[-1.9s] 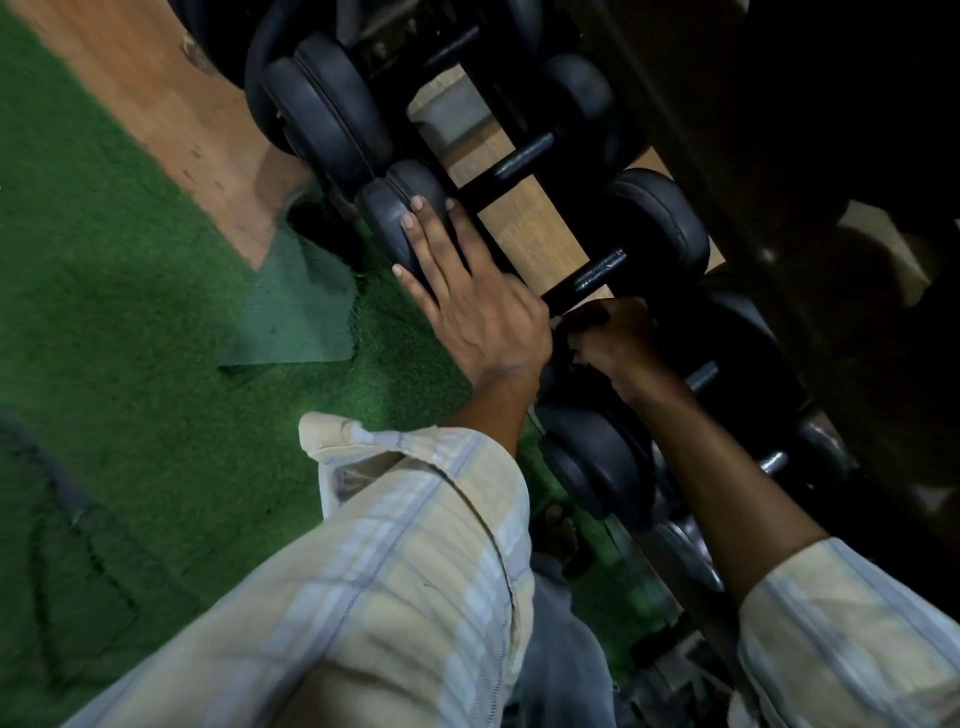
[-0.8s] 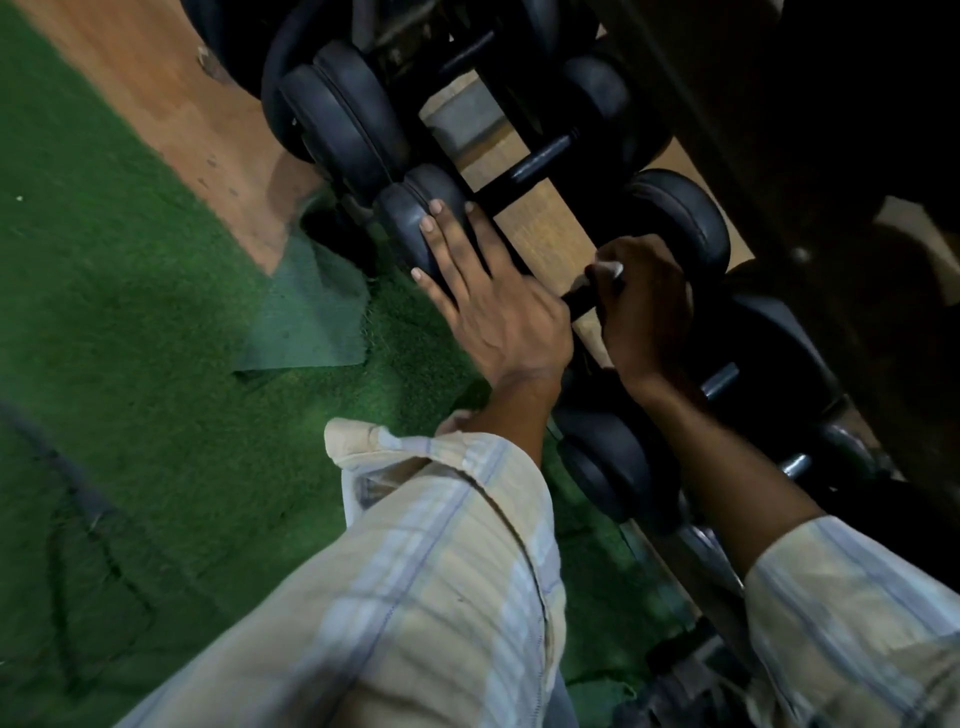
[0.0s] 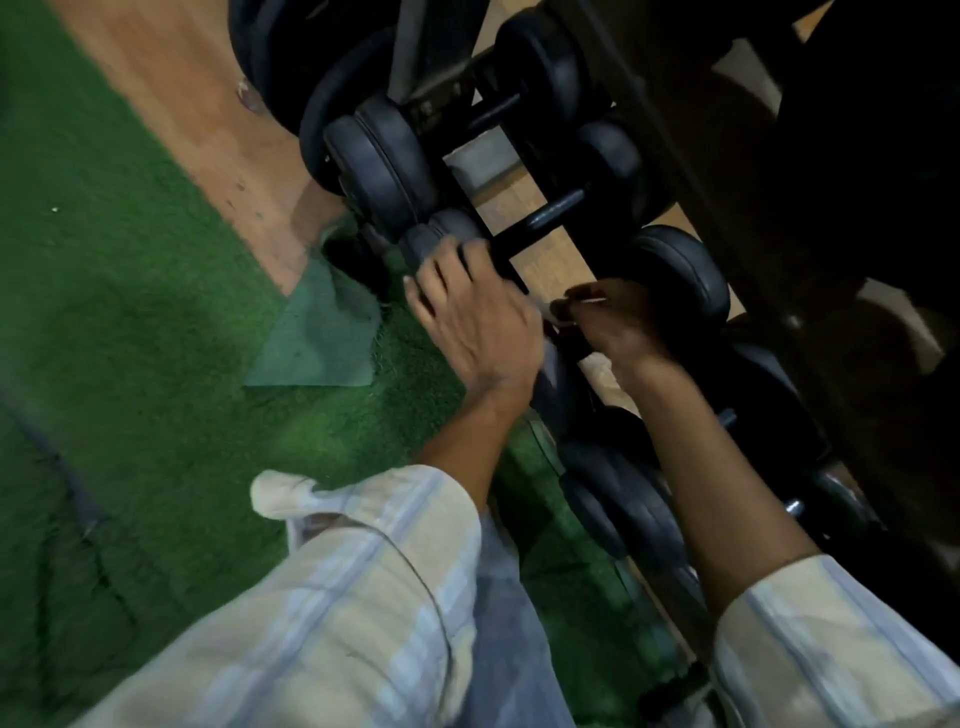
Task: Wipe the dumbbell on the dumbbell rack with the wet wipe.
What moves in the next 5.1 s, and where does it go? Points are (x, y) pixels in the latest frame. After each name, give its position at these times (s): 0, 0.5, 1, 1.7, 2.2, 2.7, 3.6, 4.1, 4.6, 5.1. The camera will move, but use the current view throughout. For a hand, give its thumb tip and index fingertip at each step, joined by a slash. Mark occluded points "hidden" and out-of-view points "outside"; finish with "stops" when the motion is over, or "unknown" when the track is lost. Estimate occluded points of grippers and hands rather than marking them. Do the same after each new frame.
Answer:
white wet wipe: (561, 308) hidden hidden (584, 210) (562, 181) (550, 205) hidden hidden hidden hidden
left hand: (496, 290)/(477, 255) (450, 208)/(429, 167) (453, 219)/(438, 194) (456, 219)/(441, 196) stops
right hand: (552, 310)/(562, 306) (519, 270)/(489, 244) (521, 280)/(486, 227) (556, 224)/(576, 214) (560, 198)/(575, 201) (556, 194)/(555, 195) (522, 285)/(514, 274) (507, 263)/(489, 229) (523, 266)/(502, 222) (475, 197)/(472, 188)

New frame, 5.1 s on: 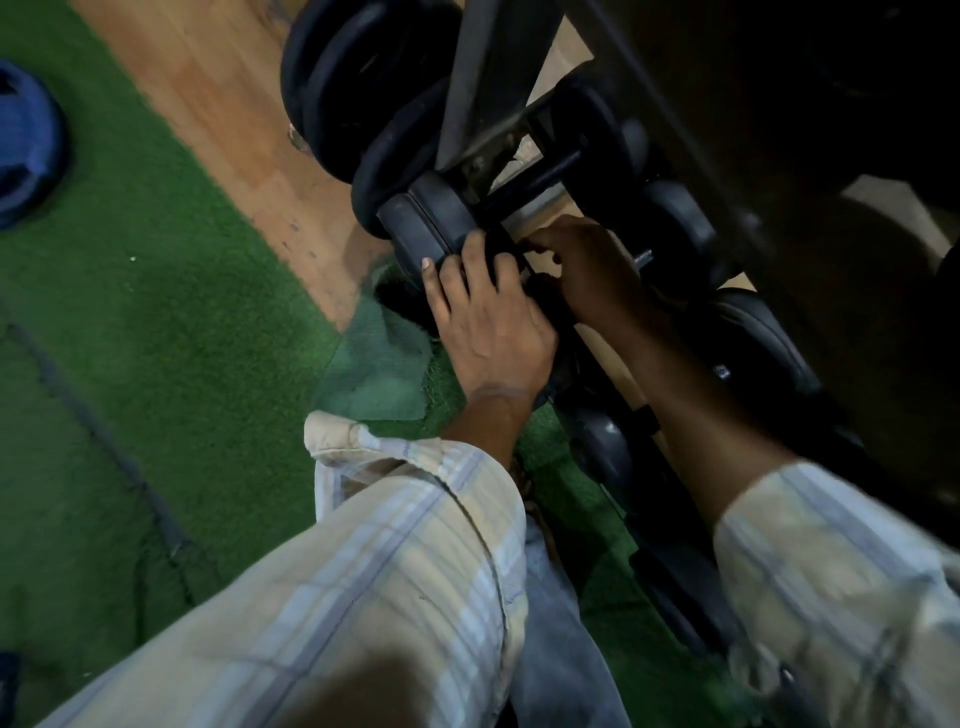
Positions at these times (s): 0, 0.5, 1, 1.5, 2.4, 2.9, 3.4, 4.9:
white wet wipe: hidden (630, 273) (621, 304) (620, 301) (551, 216) hidden hidden hidden
left hand: (520, 302)/(503, 279) (520, 303)/(501, 279) (521, 305)/(501, 278) (518, 305)/(502, 280) (454, 199)/(435, 180) (404, 173)/(382, 155) (403, 167)/(394, 161) (414, 174)/(405, 174)
right hand: (534, 266)/(529, 253) (640, 258)/(640, 267) (608, 303)/(611, 295) (611, 303)/(601, 319) (560, 206)/(551, 194) (500, 218)/(474, 211) (489, 189)/(476, 179) (470, 176)/(531, 156)

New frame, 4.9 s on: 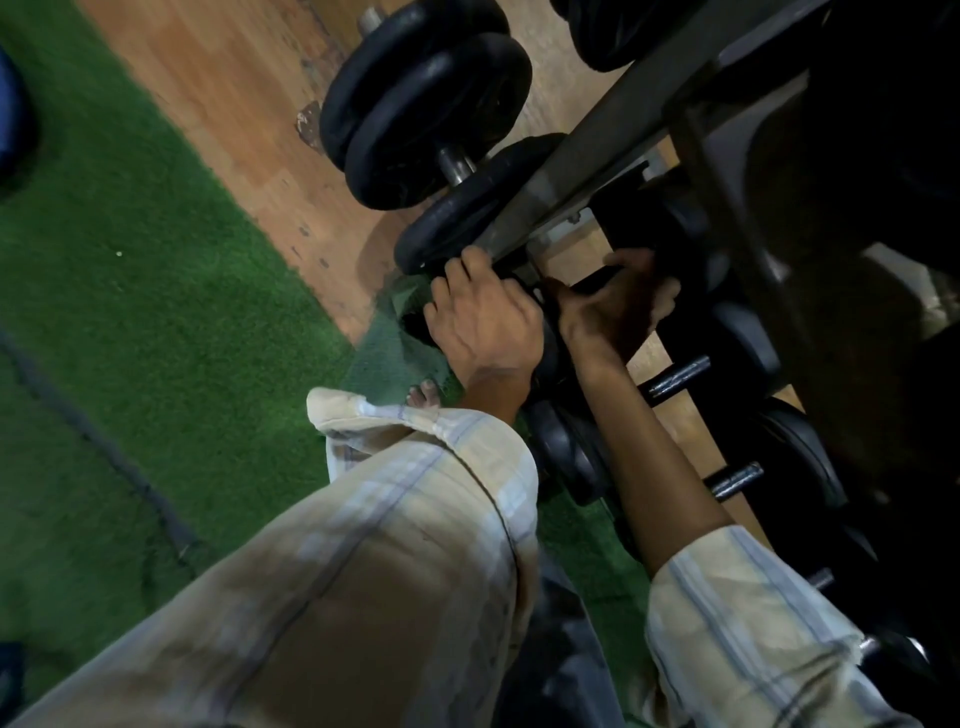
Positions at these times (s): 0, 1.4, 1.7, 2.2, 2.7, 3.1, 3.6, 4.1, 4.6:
white wet wipe: hidden (605, 265) (613, 260) (607, 281) (633, 287) (638, 286) (644, 286) (651, 272) hidden
right hand: (547, 279)/(610, 265) (613, 279)/(601, 265) (622, 289)/(617, 269) (622, 295)/(623, 283) (630, 289)/(639, 280) (569, 336)/(567, 324) (632, 287)/(636, 290) (655, 274)/(652, 291) (564, 336)/(563, 327)

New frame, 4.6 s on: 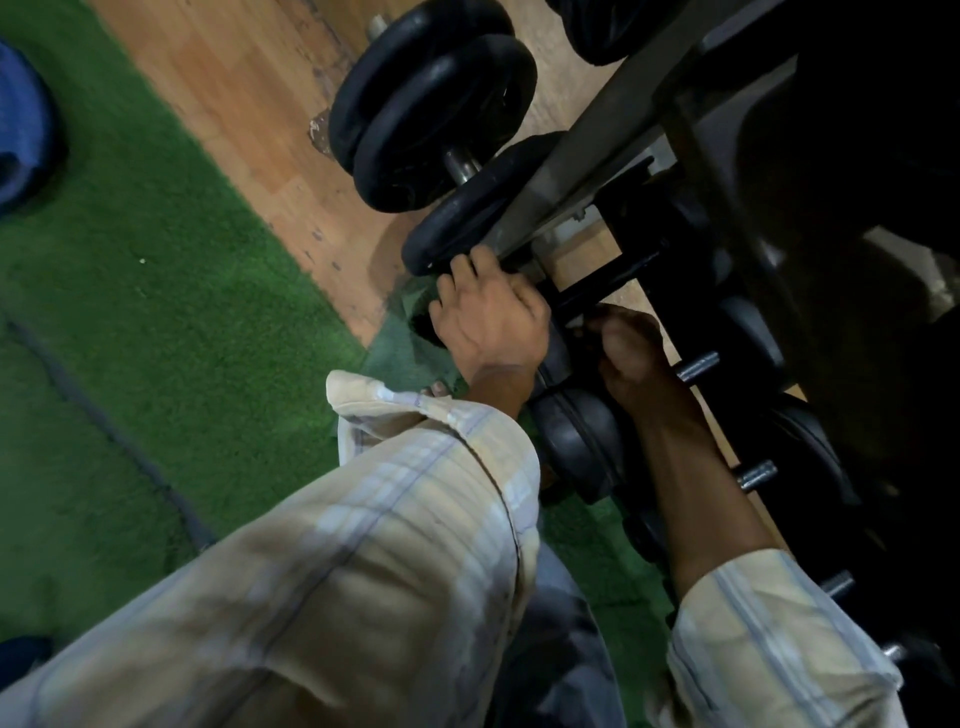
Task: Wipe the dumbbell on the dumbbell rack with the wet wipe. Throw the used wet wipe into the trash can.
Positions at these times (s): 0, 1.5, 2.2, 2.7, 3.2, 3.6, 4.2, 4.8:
left hand: (509, 283)/(493, 279) (156, 370)/(193, 409) unknown
right hand: (569, 333)/(568, 323) (290, 350)/(253, 350) unknown

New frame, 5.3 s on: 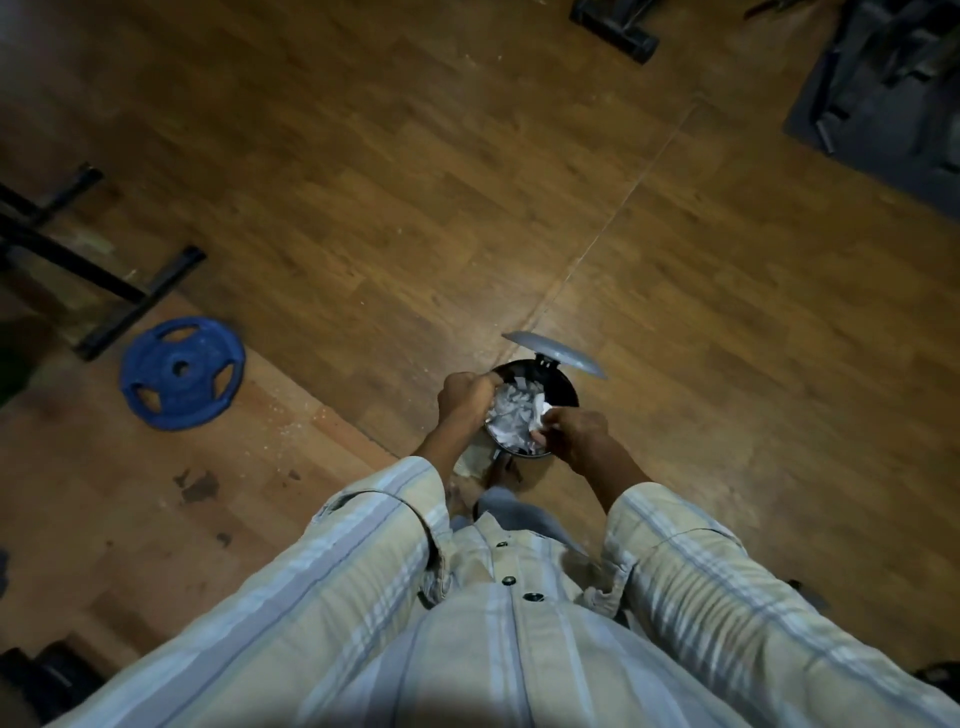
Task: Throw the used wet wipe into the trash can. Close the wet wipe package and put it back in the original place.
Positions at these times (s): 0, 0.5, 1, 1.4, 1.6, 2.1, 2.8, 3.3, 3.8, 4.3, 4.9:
left hand: (500, 381)/(495, 400) (498, 383)/(493, 401) (554, 418)/(552, 438) (662, 502)/(655, 520) (782, 605)/(777, 624) outside outside outside outside outside outside
right hand: (540, 428)/(546, 423) (558, 422)/(556, 424) (585, 430)/(583, 433) (697, 513)/(691, 512) (809, 620)/(799, 611) outside outside outside outside outside outside

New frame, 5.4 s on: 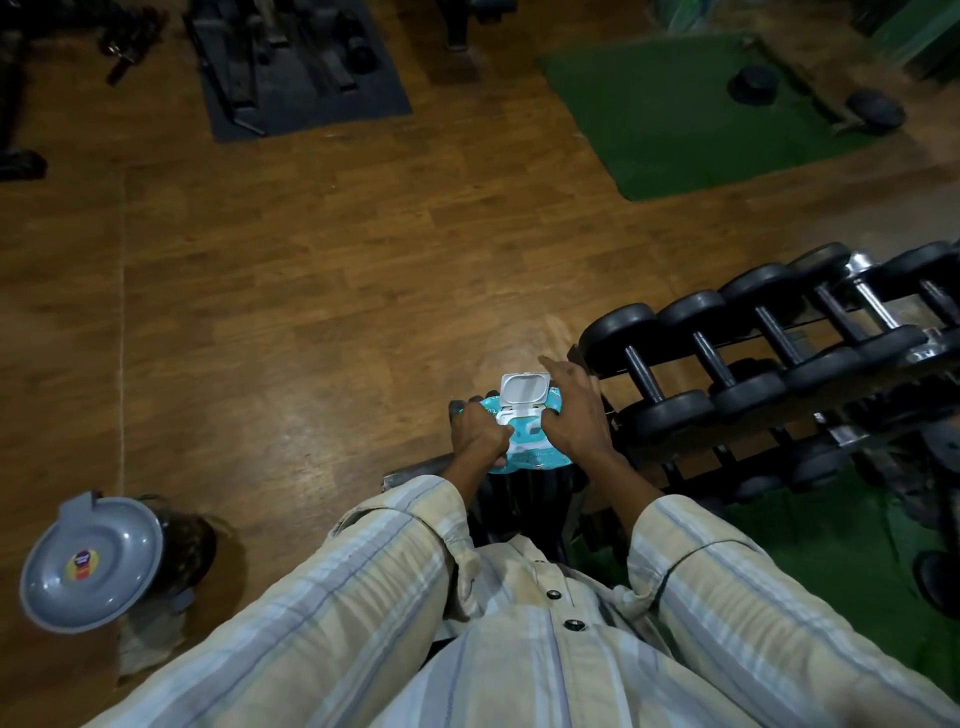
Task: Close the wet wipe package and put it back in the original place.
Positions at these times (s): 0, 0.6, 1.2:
right hand: (555, 417)/(543, 368) (552, 472)/(531, 436) (550, 470)/(526, 434)

